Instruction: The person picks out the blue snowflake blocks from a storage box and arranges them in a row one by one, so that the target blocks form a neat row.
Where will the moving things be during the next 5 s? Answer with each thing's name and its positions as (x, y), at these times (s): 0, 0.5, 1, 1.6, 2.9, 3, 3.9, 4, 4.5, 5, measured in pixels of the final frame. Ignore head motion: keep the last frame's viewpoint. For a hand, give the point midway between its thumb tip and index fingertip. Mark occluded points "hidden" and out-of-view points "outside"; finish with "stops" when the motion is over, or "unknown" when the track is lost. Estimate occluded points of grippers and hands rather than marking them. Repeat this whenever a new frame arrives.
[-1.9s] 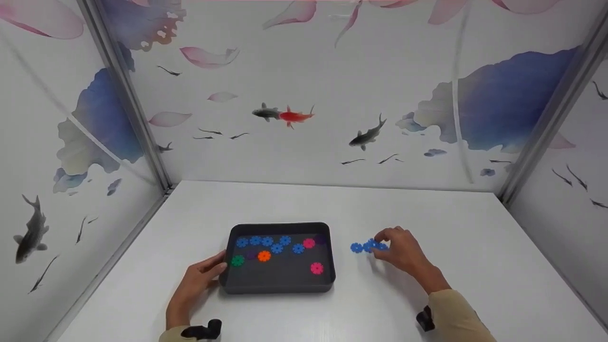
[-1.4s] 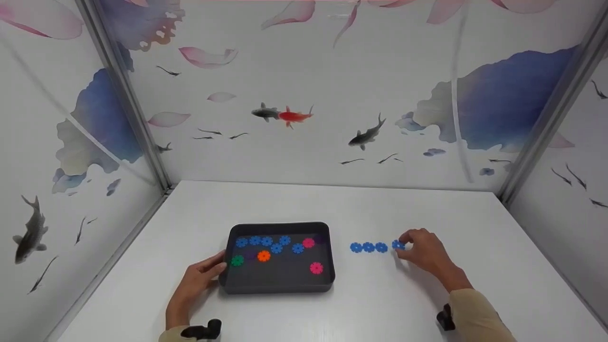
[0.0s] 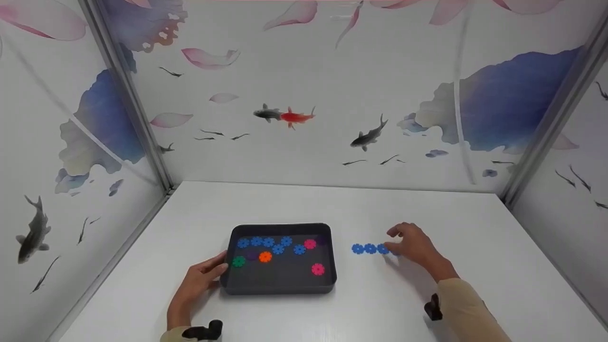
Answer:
blue snowflake block: (299, 249) (299, 249) (299, 249) (299, 249) (299, 249) (299, 249) (300, 254) (299, 254) (300, 252) (309, 241)
right hand: (390, 240) (359, 229) (330, 233) (309, 240) (302, 251) (302, 251) (306, 254) (306, 255) (306, 252) (316, 242)

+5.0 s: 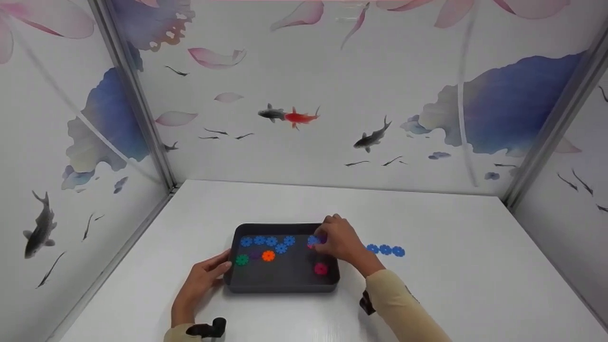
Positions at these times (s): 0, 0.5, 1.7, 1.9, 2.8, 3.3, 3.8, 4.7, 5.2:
blue snowflake block: (313, 240) (340, 237) (398, 243) (405, 246) (411, 252) stops
right hand: (319, 242) (344, 240) (401, 246) (408, 248) (415, 254) (402, 242) (362, 223) (316, 228) (304, 230)

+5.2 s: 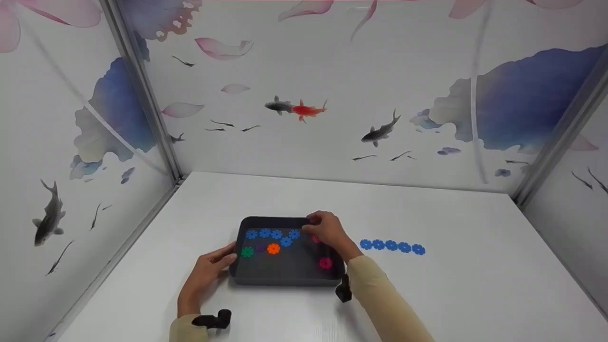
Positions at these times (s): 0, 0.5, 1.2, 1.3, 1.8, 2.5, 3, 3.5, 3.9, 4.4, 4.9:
blue snowflake block: (295, 234) (295, 234) (293, 234) (294, 235) (295, 236) (295, 237) (295, 238) (297, 235) (305, 231) (319, 223) (345, 225)
right hand: (310, 224) (303, 228) (301, 234) (301, 234) (300, 236) (301, 238) (302, 239) (303, 236) (311, 232) (325, 226) (350, 228)

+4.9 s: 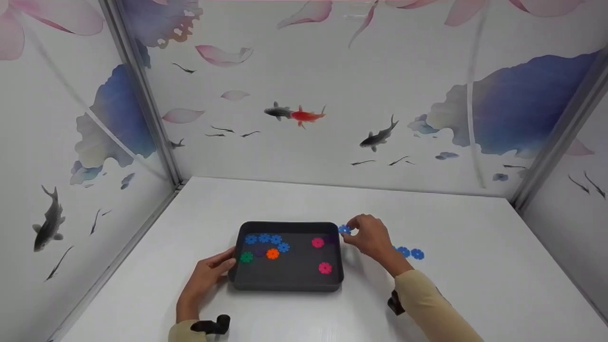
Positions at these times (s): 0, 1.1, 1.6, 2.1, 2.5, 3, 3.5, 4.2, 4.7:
blue snowflake block: (344, 230) (403, 237) (426, 245) (432, 253) (431, 255) hidden hidden (432, 256) (432, 256)
right hand: (349, 232) (408, 240) (430, 248) (436, 257) (435, 258) (429, 247) (399, 227) (355, 220) (329, 234)

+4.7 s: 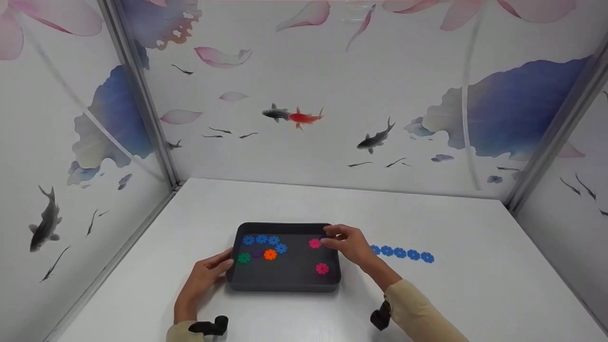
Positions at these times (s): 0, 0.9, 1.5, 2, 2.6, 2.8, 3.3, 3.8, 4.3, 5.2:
right hand: (327, 235) (297, 238) (291, 239) (288, 244) (287, 247) (286, 247) (286, 250) (286, 252) (287, 256) (299, 243)

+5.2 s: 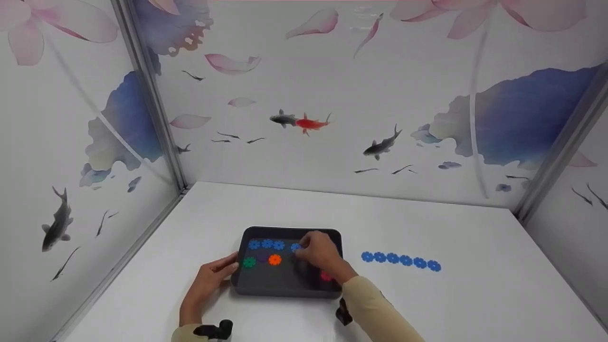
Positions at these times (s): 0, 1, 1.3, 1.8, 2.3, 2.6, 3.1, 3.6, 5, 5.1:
blue snowflake block: (295, 248) (345, 237) (362, 243) (385, 246) (413, 251) (433, 253) (446, 261) (447, 265) stops
right hand: (304, 249) (351, 239) (367, 245) (390, 249) (418, 254) (438, 256) (453, 264) (452, 268) (384, 229) (377, 228)

